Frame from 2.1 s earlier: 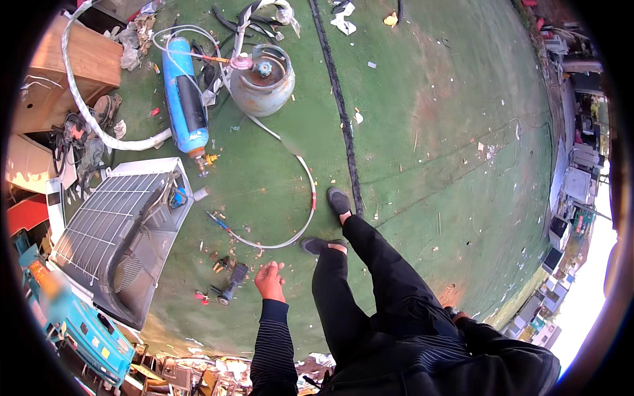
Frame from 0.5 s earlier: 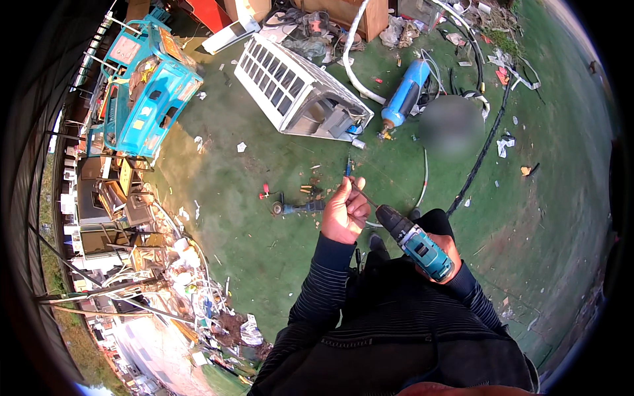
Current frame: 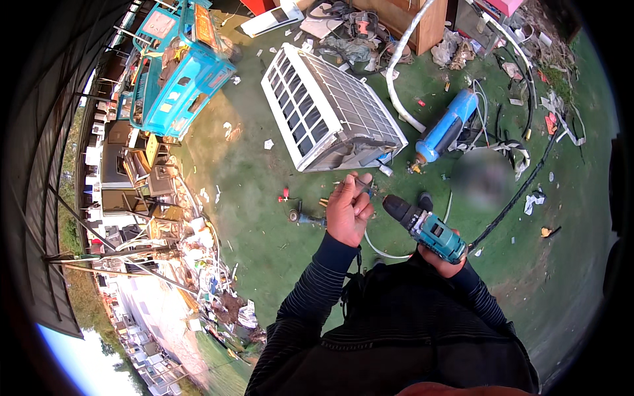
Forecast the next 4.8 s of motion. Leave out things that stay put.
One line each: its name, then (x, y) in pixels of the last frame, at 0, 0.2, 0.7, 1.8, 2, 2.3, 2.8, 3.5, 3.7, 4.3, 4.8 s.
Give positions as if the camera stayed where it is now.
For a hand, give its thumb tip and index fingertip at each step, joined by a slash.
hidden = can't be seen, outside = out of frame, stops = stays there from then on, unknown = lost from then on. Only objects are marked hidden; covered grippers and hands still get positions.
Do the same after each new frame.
teal cordless drill: (430, 231) (449, 185) (423, 117) (406, 94) (397, 118) (365, 149) (281, 209) (219, 170) (219, 134) (227, 91) (216, 87)
left hand: (347, 178)/(356, 177) (352, 132)/(362, 130) (326, 81)/(337, 80) (314, 74)/(322, 73) (298, 110)/(307, 108) (285, 171)/(292, 166) (239, 215)/(245, 211) (203, 141)/(208, 141) (206, 107)/(212, 108) (244, 48)/(247, 53) (248, 50)/(247, 54)
right hand: (426, 248)/(423, 238) (441, 209)/(436, 197) (423, 140)/(417, 130) (404, 113)/(399, 107) (399, 134)/(392, 125) (375, 154)/(360, 148) (282, 215)/(280, 206) (215, 178)/(220, 168) (216, 140)/(221, 131) (218, 96)/(227, 92) (213, 87)/(216, 87)

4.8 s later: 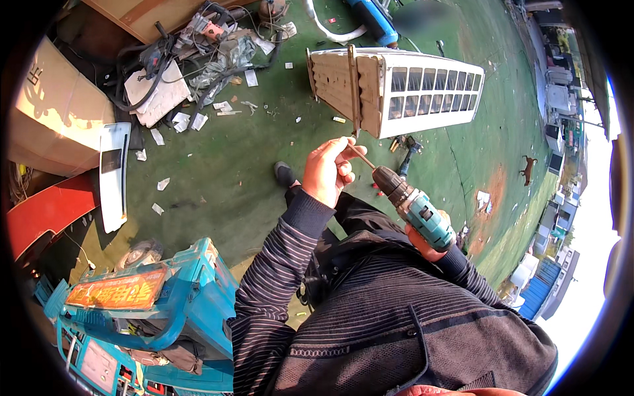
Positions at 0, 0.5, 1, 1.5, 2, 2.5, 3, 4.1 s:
teal cordless drill: (418, 211) (420, 221) (432, 208) (437, 208) (432, 209) (432, 211) (444, 192) (426, 81)
left hand: (342, 140)/(351, 143) (366, 140)/(374, 145) (369, 119)/(389, 135) (390, 126)/(398, 136) (383, 130)/(391, 138) (385, 137)/(389, 143) (373, 128)/(378, 125) (369, 62)/(371, 66)
right hand: (413, 220)/(408, 215) (417, 227)/(410, 223) (422, 219)/(421, 210) (429, 221)/(430, 210) (426, 224)/(425, 213) (427, 227)/(427, 216) (437, 207)/(438, 194) (412, 82)/(429, 80)

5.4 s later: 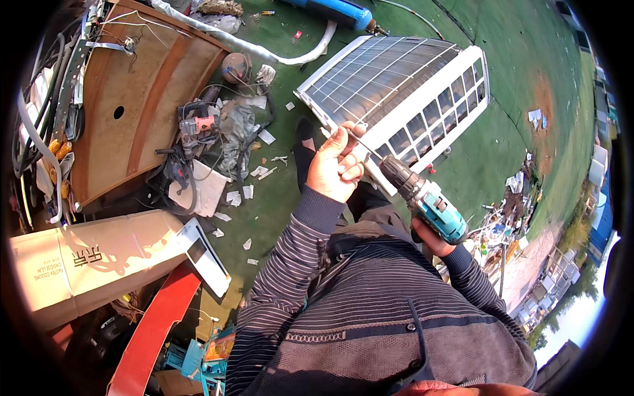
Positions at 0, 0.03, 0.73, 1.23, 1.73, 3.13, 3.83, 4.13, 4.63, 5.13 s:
teal cordless drill: (430, 203) (430, 202) (425, 172) (418, 160) (429, 161) (403, 110) (406, 109) (424, 75) (427, 109) (434, 106)
small screw: hidden hidden (338, 115) (391, 104) (370, 96) hidden hidden hidden hidden hidden
left hand: (337, 131)/(348, 130) (335, 130)/(347, 129) (333, 116)/(344, 111) (395, 114)/(394, 93) (364, 100)/(370, 95) (369, 121)/(367, 121) (362, 122)/(358, 116) (357, 123)/(355, 116) (349, 120)/(348, 114) (347, 123)/(345, 113)
right hand: (416, 221)/(416, 212) (416, 222)/(416, 210) (414, 192)/(410, 189) (409, 178)/(405, 188) (419, 175)/(414, 185) (386, 130)/(394, 124) (393, 127)/(403, 119) (417, 101)/(430, 88) (419, 129)/(425, 128) (434, 138)/(452, 139)

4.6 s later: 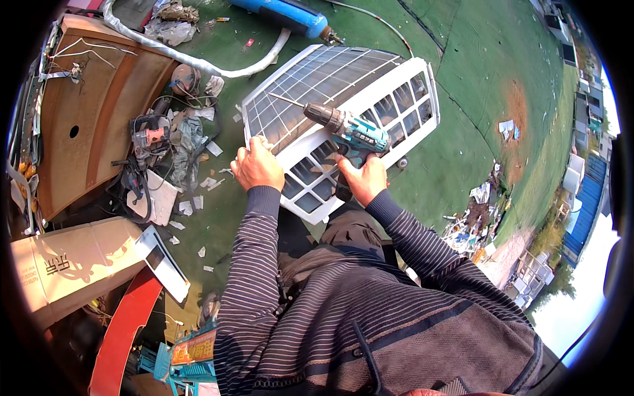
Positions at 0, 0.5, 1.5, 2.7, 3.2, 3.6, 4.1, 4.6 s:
teal cordless drill: (355, 134) (357, 133) (344, 123) stops
left hand: (265, 149)/(264, 143) (260, 153)/(256, 143) (242, 170)/(239, 168) (223, 183)/(227, 176) (235, 180)/(233, 168) (232, 174)/(237, 166) (265, 154)/(266, 154) (275, 159)/(270, 157)
right hand: (340, 159)/(351, 155) (350, 173)/(377, 172) (276, 146)/(293, 146) stops

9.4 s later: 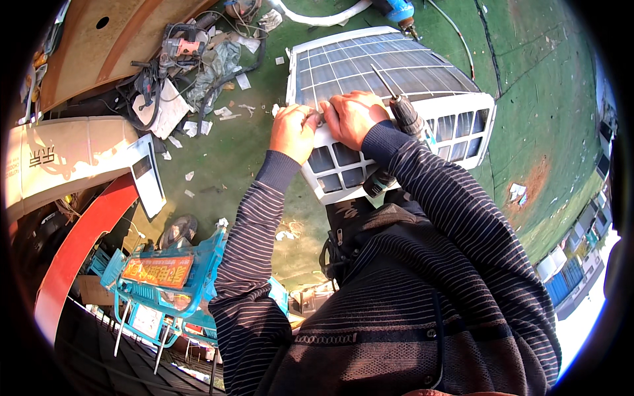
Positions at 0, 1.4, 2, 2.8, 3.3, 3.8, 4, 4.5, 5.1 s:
teal cordless drill: (410, 124) (410, 124) (412, 140) (424, 25) (359, 24) (351, 24) (348, 23) (308, 26) (279, 33)
left hand: (315, 117)/(312, 115) (305, 125)/(313, 121) (304, 127)/(313, 123) (310, 123)/(313, 122) (306, 126)/(311, 121) (306, 126)/(313, 122) (309, 125)/(314, 122) stops
right hand: (327, 108)/(341, 115) (329, 113)/(337, 108) (387, 163)/(391, 163) (445, 69)/(441, 52) (398, 45)/(392, 28) (390, 43)/(382, 25) (386, 37)/(378, 24) (347, 42)/(353, 20) (315, 28)/(309, 9)

